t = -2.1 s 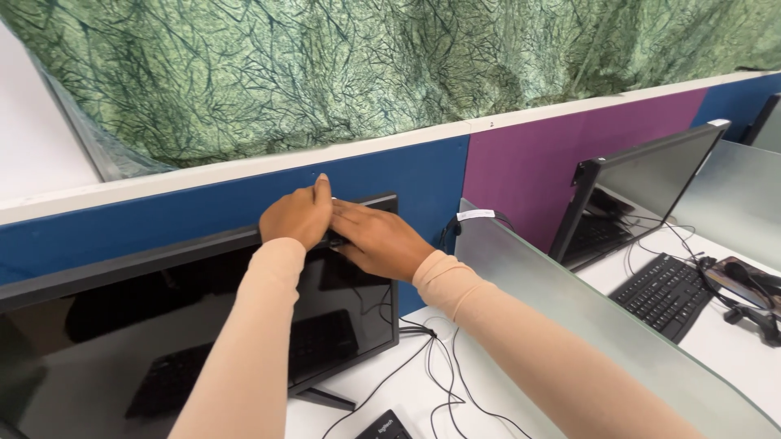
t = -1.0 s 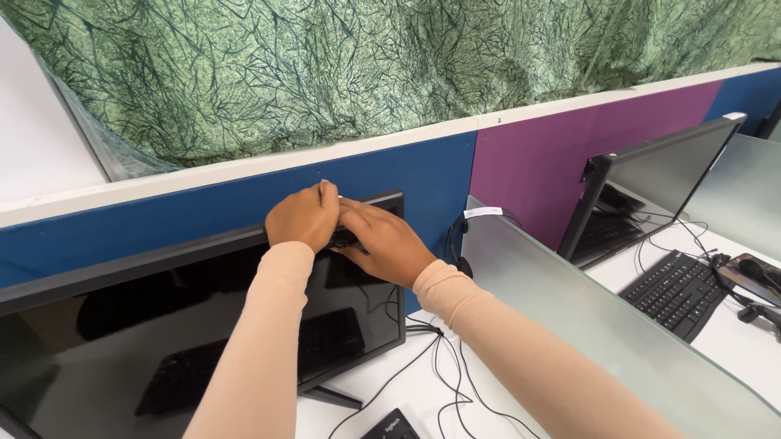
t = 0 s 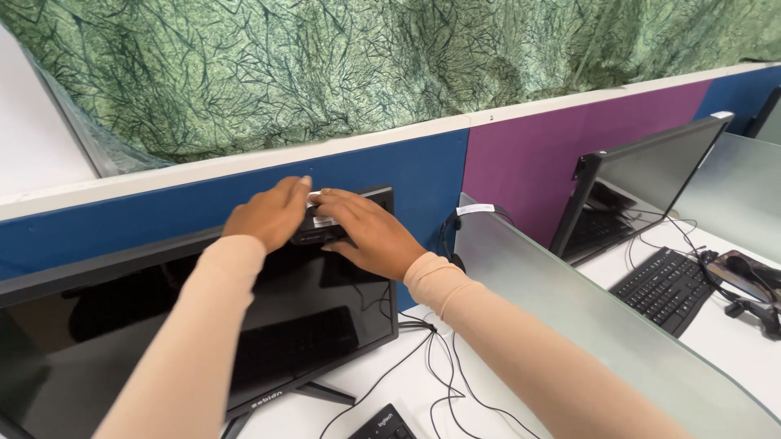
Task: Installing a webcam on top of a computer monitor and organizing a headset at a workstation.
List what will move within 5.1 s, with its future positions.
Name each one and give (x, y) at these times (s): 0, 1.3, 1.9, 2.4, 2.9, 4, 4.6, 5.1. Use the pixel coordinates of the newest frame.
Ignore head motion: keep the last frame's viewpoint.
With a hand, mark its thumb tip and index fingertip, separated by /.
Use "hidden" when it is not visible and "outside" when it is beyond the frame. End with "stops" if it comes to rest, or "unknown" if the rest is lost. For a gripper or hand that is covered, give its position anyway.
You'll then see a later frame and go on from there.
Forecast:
black webcam with white labels: (320, 224) (302, 263) stops
left hand: (302, 184)/(300, 187) (92, 310)/(39, 262) (85, 345)/(9, 287) (104, 425)/(43, 364) outside outside outside outside
right hand: (332, 248)/(317, 209) (373, 255)/(346, 198) (322, 316)/(258, 275) (240, 372)/(175, 328) outside/(243, 413) outside outside outside

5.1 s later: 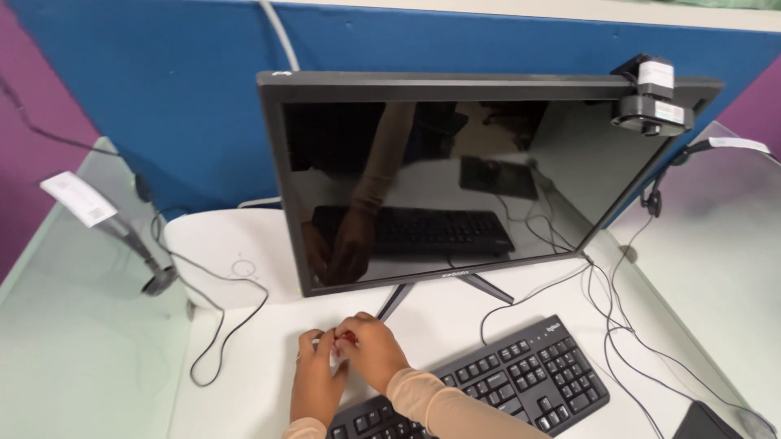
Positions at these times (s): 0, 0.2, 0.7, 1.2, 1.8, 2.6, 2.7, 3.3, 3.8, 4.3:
small red cap: (349, 337) (330, 350) (343, 356) (347, 368) (284, 418) outside outside outside outside hidden
small white bottle: (337, 354) (327, 368) (333, 372) (336, 382) outside outside outside hidden hidden hidden
left hand: (345, 365)/(335, 327) (344, 360)/(330, 331) (349, 357)/(335, 331) (348, 360)/(338, 340) (302, 406)/(283, 393) outside outside outside outside outside/(350, 404)
right hand: (340, 345)/(339, 341) (333, 349)/(329, 342) (338, 352)/(334, 336) (333, 366)/(337, 347) (339, 383)/(335, 363) (340, 403)/(331, 384) (346, 401)/(337, 382) (369, 395)/(369, 366) (367, 391)/(369, 359) (415, 358)/(420, 339)

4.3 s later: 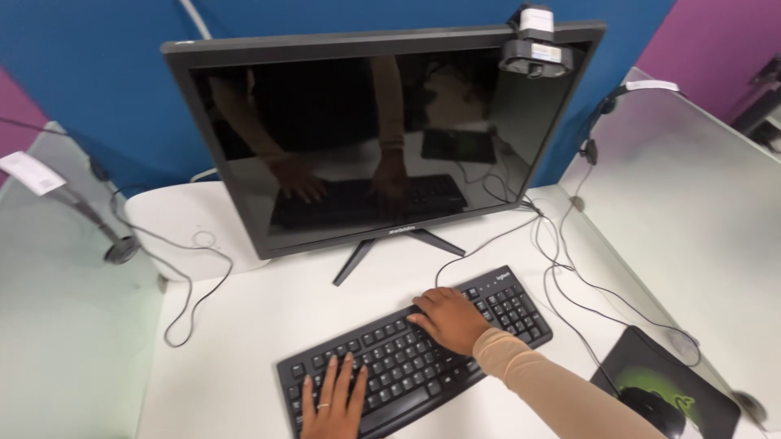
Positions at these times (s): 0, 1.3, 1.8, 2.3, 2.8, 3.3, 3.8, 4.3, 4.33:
black mouse pad with green logo: (661, 390) (661, 390) (661, 390) (661, 390) (661, 390) (652, 410) (633, 391) (594, 388) (589, 393)
black wired mouse with white label: (653, 411) (653, 411) (653, 411) (653, 411) (653, 411) (669, 414) (658, 367) (660, 334) (656, 338)
left hand: (373, 413)/(359, 367) (421, 326)/(399, 308) (460, 326)/(432, 290) (511, 342)/(493, 305) (544, 394)/(532, 364) (528, 383)/(518, 372) (510, 364)/(503, 354) (503, 408)/(493, 390) (501, 418)/(488, 397)
right hand: (414, 318)/(418, 302) (468, 312)/(471, 299) (470, 322)/(471, 292) (499, 326)/(494, 295) (577, 364)/(573, 351) (580, 435)/(581, 382) (591, 376)/(597, 345) (609, 320)/(606, 302) (605, 323)/(603, 306)

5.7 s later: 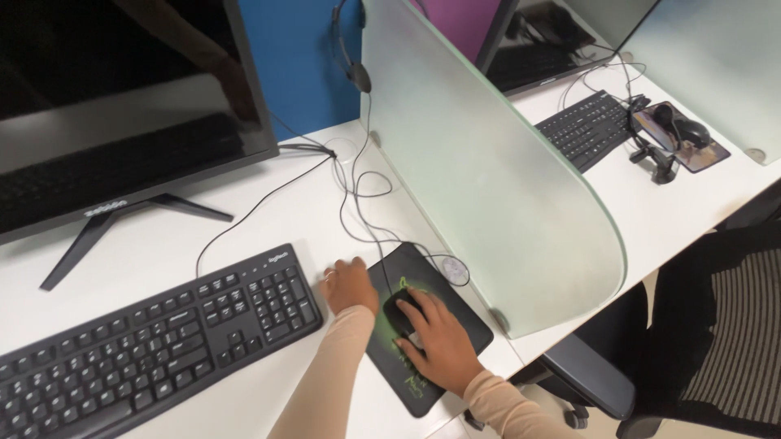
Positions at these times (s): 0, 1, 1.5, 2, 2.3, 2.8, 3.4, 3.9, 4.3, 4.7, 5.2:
black wired mouse with white label: (405, 315) (448, 352) (448, 352) (448, 352) (448, 352) (448, 352) (448, 352) (448, 352) (448, 352) (409, 355) (413, 337)
crumpled white paper: (453, 268) (467, 254) (461, 258) (213, 367) outside outside outside outside hidden hidden hidden
left hand: (364, 284)/(361, 272) (459, 267)/(449, 262) (444, 272)/(434, 264) (261, 332)/(253, 319) outside outside outside (119, 436)/(109, 396) (307, 386)/(312, 355) (403, 432)/(381, 349) (407, 415)/(379, 335)
right hand: (398, 342)/(400, 301) (453, 307)/(471, 264) (464, 306)/(456, 265) (256, 346)/(244, 321) outside outside outside (125, 406)/(116, 392) (325, 365)/(320, 346) (396, 377)/(401, 341) (403, 355)/(409, 322)

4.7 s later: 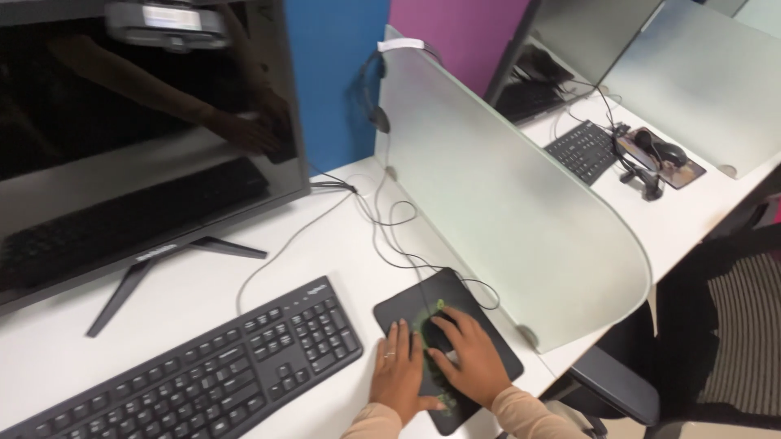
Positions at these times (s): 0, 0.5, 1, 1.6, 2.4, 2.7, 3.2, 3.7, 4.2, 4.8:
black wired mouse with white label: (441, 335) (443, 320) (447, 318) (463, 302) (455, 273) (472, 316) stops
thin black cables: (388, 232) (388, 232) (388, 232) (388, 232) (405, 224) (403, 222) (353, 214) (347, 227) (335, 228) (317, 238)
left hand: (442, 406)/(414, 332) (443, 393)/(410, 322) (434, 359)/(415, 313) (403, 268)/(391, 256) (403, 254)/(390, 255) (383, 256)/(380, 258) (313, 220)/(302, 219) (314, 251)/(310, 260) (306, 267)/(300, 259) (314, 257)/(312, 252)
right hand: (433, 352)/(435, 318) (436, 334)/(439, 303) (438, 334)/(447, 298) (453, 291)/(453, 279) (451, 266)/(458, 250) (451, 252)/(448, 235) (425, 228)/(422, 220) (422, 242)/(420, 239) (379, 265)/(359, 252) (332, 258)/(313, 233)

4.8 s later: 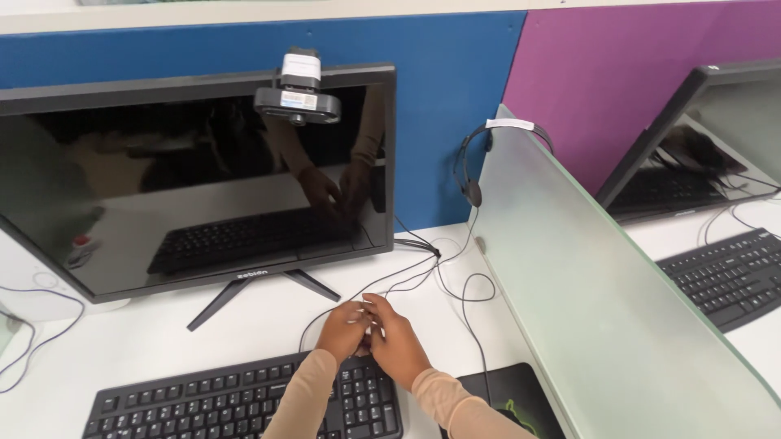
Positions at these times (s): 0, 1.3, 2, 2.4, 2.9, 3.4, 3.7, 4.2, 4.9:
thin black cables: (378, 293) (383, 301) (389, 274) (389, 274) (389, 274) (389, 274) (389, 274) hidden hidden
left hand: (367, 316)/(368, 308) (331, 343)/(336, 317) (399, 335)/(395, 299) (562, 250)/(567, 214) outside outside outside outside/(751, 352) outside/(753, 365)
right hand: (376, 329)/(364, 298) (343, 345)/(346, 322) (421, 328)/(426, 308) (575, 260)/(573, 234) outside outside outside outside outside

